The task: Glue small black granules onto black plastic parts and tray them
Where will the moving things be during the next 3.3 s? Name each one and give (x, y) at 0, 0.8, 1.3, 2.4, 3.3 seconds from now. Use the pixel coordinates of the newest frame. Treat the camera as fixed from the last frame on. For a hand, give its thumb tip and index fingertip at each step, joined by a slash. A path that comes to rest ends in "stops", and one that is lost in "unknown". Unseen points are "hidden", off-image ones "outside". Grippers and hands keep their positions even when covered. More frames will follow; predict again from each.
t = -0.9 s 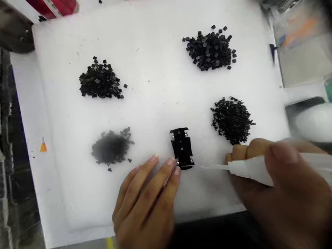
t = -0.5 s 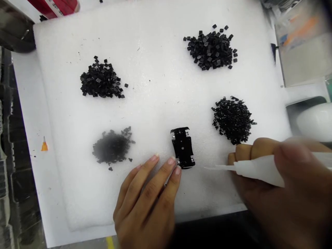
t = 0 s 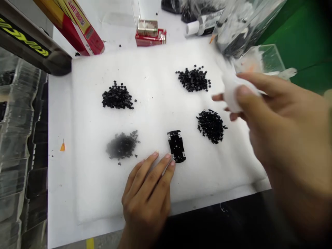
white glue bottle: (236, 91) (180, 85) stops
thin metal rod: hidden hidden (288, 102) (202, 146) (199, 148)
right hand: (222, 88)/(216, 80) outside/(323, 20) (269, 106)/(264, 90) (206, 143)/(218, 125) (205, 143)/(216, 128)

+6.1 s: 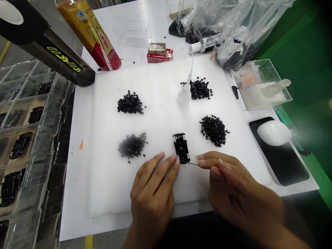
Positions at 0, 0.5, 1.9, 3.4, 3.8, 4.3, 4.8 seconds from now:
thin metal rod: (200, 167) (204, 168) hidden hidden hidden (311, 83) (311, 83)
black plastic toy car chassis: (182, 148) (182, 148) (181, 148) (191, 167) (191, 168) (186, 178) (186, 181)
left hand: (167, 174)/(181, 162) (165, 174)/(180, 162) (180, 162)/(184, 138) (184, 169)/(199, 164) (185, 169)/(197, 165) (186, 173)/(194, 175) (183, 174)/(196, 178)

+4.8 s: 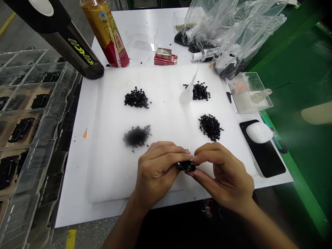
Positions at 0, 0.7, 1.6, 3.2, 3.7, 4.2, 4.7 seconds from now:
black plastic toy car chassis: (186, 166) (187, 166) (188, 161) outside hidden hidden hidden
black plastic toy car chassis: hidden hidden hidden hidden outside (117, 186) (180, 148)
left hand: (184, 160)/(196, 160) (185, 160)/(197, 159) (184, 158)/(197, 158) (1, 233)/outside outside (118, 181)/(110, 155) (182, 152)/(181, 131)
right hand: (190, 170)/(194, 161) (192, 170)/(193, 163) (193, 165)/(195, 154) unknown

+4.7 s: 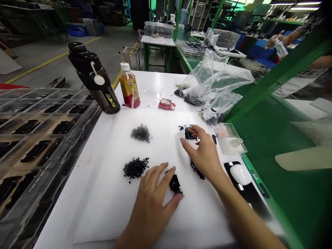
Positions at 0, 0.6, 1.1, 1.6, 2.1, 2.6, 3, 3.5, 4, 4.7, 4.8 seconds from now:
white glue bottle: (179, 140) (225, 195) (221, 197) (219, 196) (218, 195) (213, 195) (211, 195) (211, 195) (209, 170) (208, 148) (208, 148)
left hand: (175, 188)/(176, 167) (167, 189)/(175, 168) (171, 189)/(175, 170) (169, 189)/(176, 172) (170, 188)/(177, 173) (160, 182)/(165, 173) (157, 183)/(163, 174) (157, 187)/(163, 176) (160, 188)/(166, 179) (161, 188)/(167, 180) (161, 190)/(168, 181)
right hand: (182, 139)/(188, 127) (224, 179)/(231, 193) (220, 184)/(231, 207) (218, 183)/(221, 193) (217, 183)/(221, 195) (212, 182)/(225, 207) (211, 182)/(218, 200) (211, 181)/(219, 199) unknown

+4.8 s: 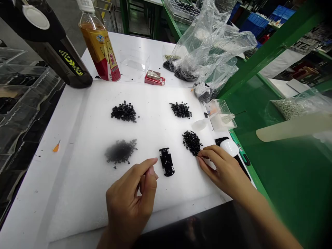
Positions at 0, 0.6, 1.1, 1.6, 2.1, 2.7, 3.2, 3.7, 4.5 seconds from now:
small black granule: hidden (194, 159) (194, 160) (176, 180) (178, 189) (173, 174) (173, 175) (172, 175) hidden
left hand: (152, 172)/(159, 163) (159, 181)/(168, 173) (164, 189)/(173, 185) (175, 180)/(185, 187) (174, 187)/(180, 203) (155, 179)/(162, 156) (156, 178)/(162, 157) (157, 179)/(163, 158) (110, 206)/(119, 198)
right hand: (200, 158)/(198, 156) (199, 162)/(195, 161) (199, 164)/(196, 160) (187, 191)/(177, 185) (193, 198)/(177, 191) (183, 179)/(174, 173) (182, 184)/(174, 174) (179, 182)/(174, 174) (141, 175)/(131, 171)

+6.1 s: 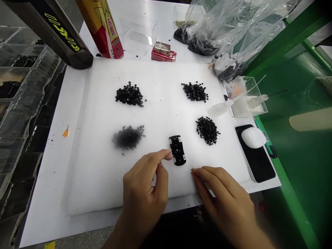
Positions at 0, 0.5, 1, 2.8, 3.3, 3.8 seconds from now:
thin metal rod: (278, 93) hidden hidden hidden hidden (201, 155)
small black granule: (192, 169) (176, 167) (176, 165) hidden hidden hidden
left hand: (160, 162)/(172, 154) (161, 168)/(174, 154) (162, 169)/(175, 166) (169, 173)/(179, 165) stops
right hand: (199, 178)/(194, 171) (186, 180)/(178, 170) (187, 179)/(179, 167) (276, 92)/(283, 83) unknown

